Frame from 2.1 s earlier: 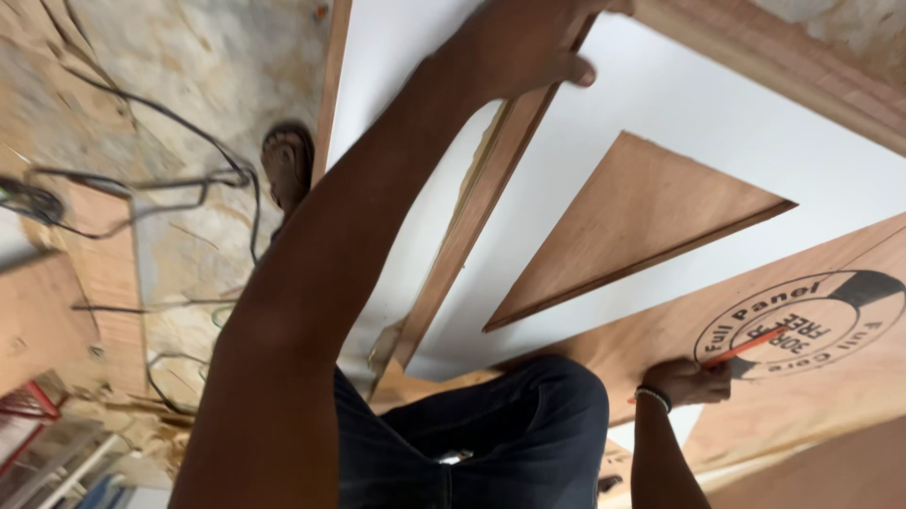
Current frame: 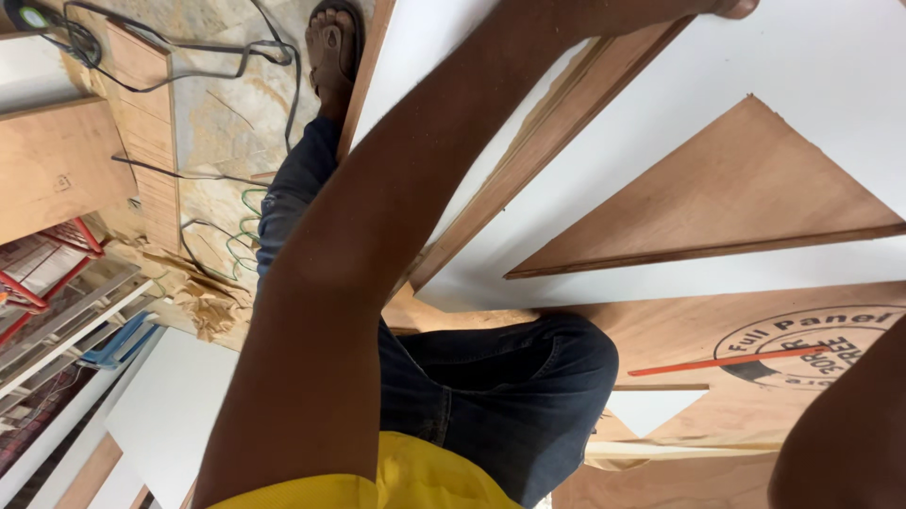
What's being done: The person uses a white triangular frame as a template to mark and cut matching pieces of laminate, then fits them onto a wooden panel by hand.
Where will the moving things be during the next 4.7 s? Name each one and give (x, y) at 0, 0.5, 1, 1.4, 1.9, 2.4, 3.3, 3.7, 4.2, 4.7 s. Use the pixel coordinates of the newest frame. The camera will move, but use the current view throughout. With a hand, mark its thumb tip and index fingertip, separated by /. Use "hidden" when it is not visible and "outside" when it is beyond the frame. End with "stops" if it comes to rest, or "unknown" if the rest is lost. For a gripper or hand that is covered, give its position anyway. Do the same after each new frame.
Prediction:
white triangular frame: hidden (735, 271) (682, 285) (642, 325) (642, 325) (642, 325) (642, 325) (642, 325) (654, 290) (669, 283)
orange hacksaw blade: (729, 361) (729, 361) (729, 361) (729, 361) (729, 361) (729, 361) (736, 370) (584, 303) (587, 236) (589, 300)

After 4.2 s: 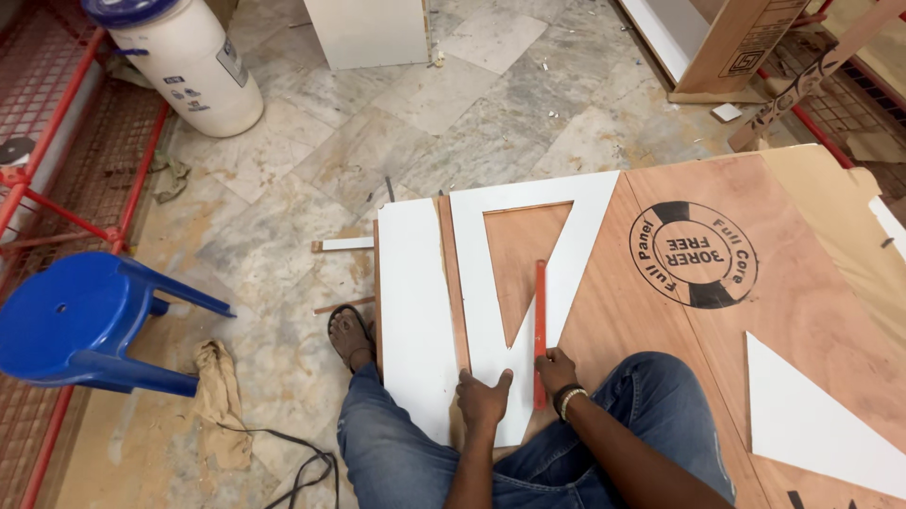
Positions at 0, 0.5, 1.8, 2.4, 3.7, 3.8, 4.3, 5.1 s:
white triangular frame: (561, 283) (561, 276) (570, 270) (567, 269) (594, 292) stops
orange hacksaw blade: (539, 332) (567, 334) (546, 375) (561, 380) (575, 426) (567, 434) (554, 395) (558, 408)
left hand: (509, 373)/(460, 372) (487, 357)/(482, 361) (504, 356)/(489, 363) (499, 356)/(483, 364) (513, 366)/(493, 374) stops
right hand: (540, 357)/(537, 358) (574, 371)/(570, 369) (563, 406)/(545, 364) (592, 420)/(570, 380) (597, 445)/(584, 413) (598, 463)/(580, 425) (571, 438)/(577, 388) (573, 454)/(571, 401)

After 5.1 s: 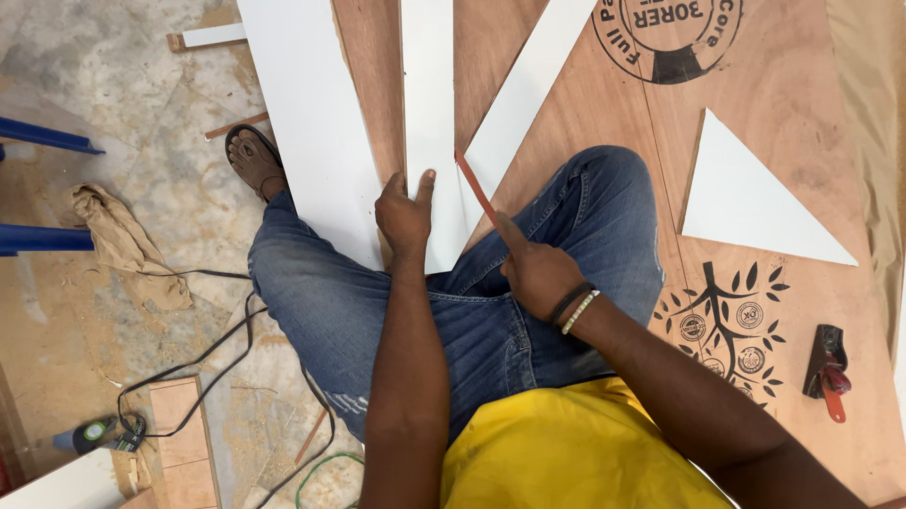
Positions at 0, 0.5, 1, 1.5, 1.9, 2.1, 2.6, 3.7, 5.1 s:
orange hacksaw blade: (493, 215) (464, 213) (492, 208) (456, 203) (503, 198) (495, 208) (471, 203) (486, 192) (472, 174)
right hand: (507, 262)/(505, 207) (494, 242)/(465, 205) (516, 238)/(498, 190) (487, 243)/(460, 200) (514, 224)/(497, 177) (510, 239)/(491, 190) (497, 246)/(473, 205) (487, 213)/(485, 175) (486, 213)/(468, 172)

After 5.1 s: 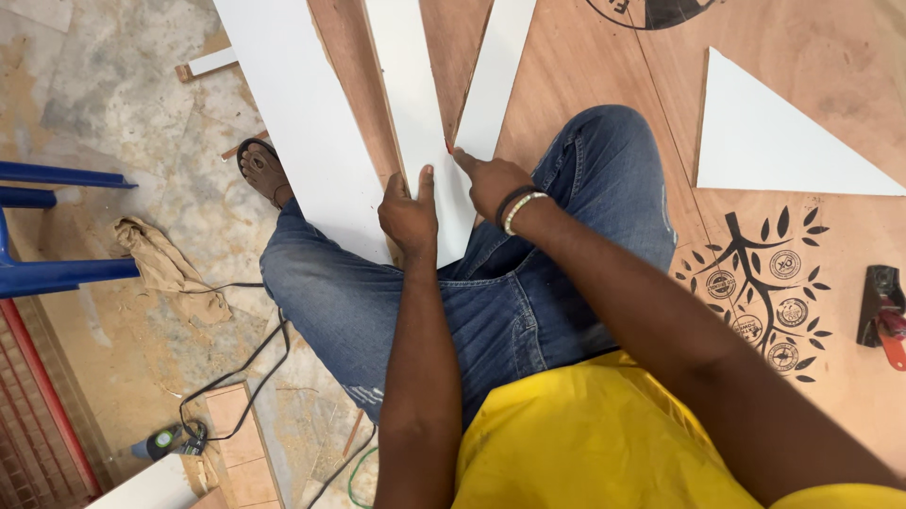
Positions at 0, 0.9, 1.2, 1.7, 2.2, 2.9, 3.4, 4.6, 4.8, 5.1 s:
white triangular frame: (503, 42) (491, 33) outside outside outside outside outside (459, 1) (482, 6) (498, 3)
orange hacksaw blade: (456, 153) (703, 186) (682, 248) stops
left hand: (431, 168)/(416, 190) (406, 159)/(416, 173) (583, 172)/(587, 167) (477, 133)/(470, 35) (507, 133)/(473, 78) (405, 143)/(364, 128) (387, 147)/(366, 135) (381, 146)/(367, 135) (388, 150)/(376, 141) (381, 148)/(369, 137)
right hand: (478, 191)/(456, 152) (703, 206)/(723, 170) (722, 95)/(683, 100) (817, 20)/outside outside (484, 145)/(455, 99) (473, 164)/(445, 112) (383, 103)/(376, 75) (563, 58)/(574, 26) (688, 192)/(753, 144)

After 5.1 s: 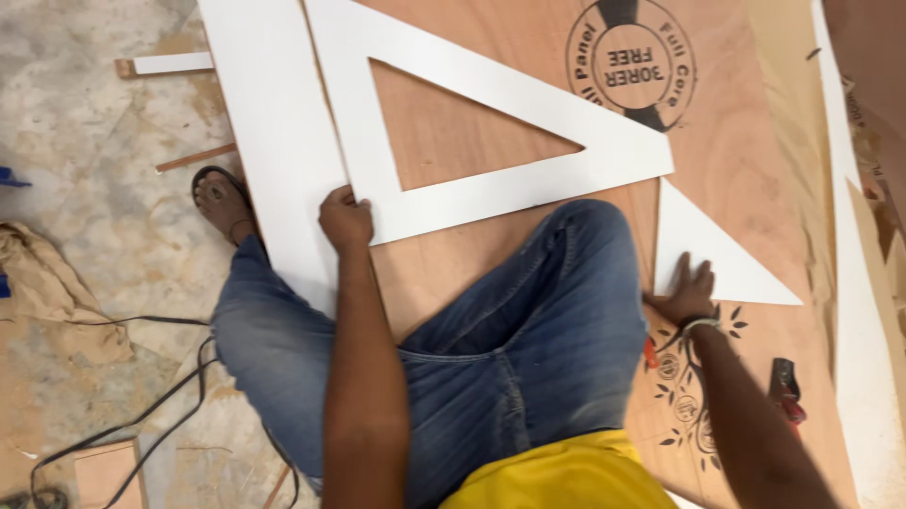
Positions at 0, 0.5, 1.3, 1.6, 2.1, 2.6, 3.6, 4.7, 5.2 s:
white triangular frame: (503, 89) (498, 87) (486, 83) (484, 81) (452, 74) (448, 77) (478, 85) (498, 84) (500, 90)
small solid white triangle: (708, 259) (756, 283) hidden hidden hidden hidden (743, 291) stops
right hand: (645, 281)/(697, 246) (684, 274)/(731, 249) (604, 156)/(657, 121) (601, 157)/(644, 120) (458, 104)/(475, 27) (448, 99)/(464, 43) (444, 100)/(459, 43) (436, 97)/(454, 43) (511, 94)/(527, 53)

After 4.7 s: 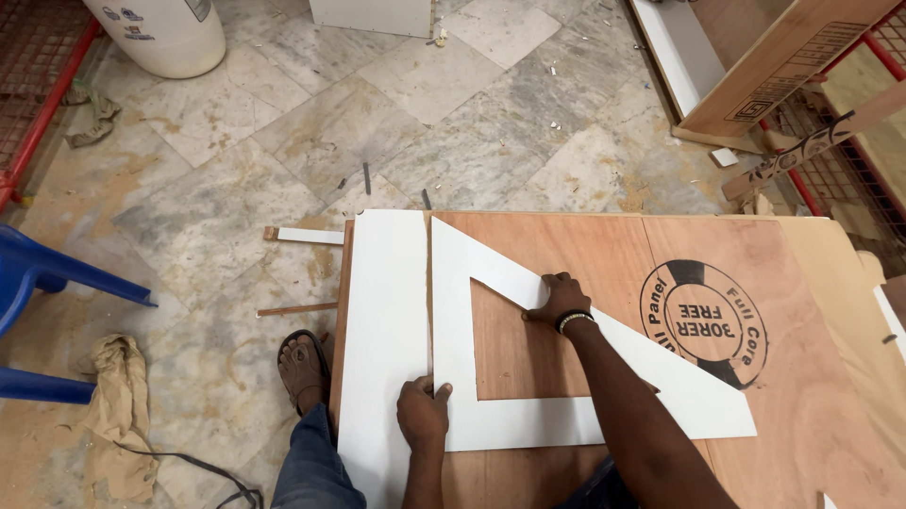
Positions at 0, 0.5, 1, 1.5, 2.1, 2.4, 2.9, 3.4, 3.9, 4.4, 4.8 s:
white triangular frame: (583, 322) (583, 326) (579, 328) (570, 324) (543, 346) (536, 355) (556, 346) (580, 340) (526, 312) (509, 357) (580, 332)
gray pen: hidden hidden hidden outside outside outside outside (507, 413) (505, 411) outside (423, 471)
left hand: (448, 387)/(434, 382) (455, 403)/(433, 392) (453, 432)/(427, 423) (447, 416)/(412, 404) (431, 304)/(412, 308) (431, 303)/(410, 310) (437, 304)/(418, 307) (434, 305)/(413, 305) (415, 385)/(467, 353) (412, 397)/(467, 386) (425, 394)/(476, 384)
right hand: (524, 319)/(545, 279) (596, 335)/(613, 305) (752, 500)/(765, 495) outside outside outside outside (506, 415)/(524, 417) (499, 421)/(517, 415) (437, 487)/(435, 475) (438, 454)/(452, 458)

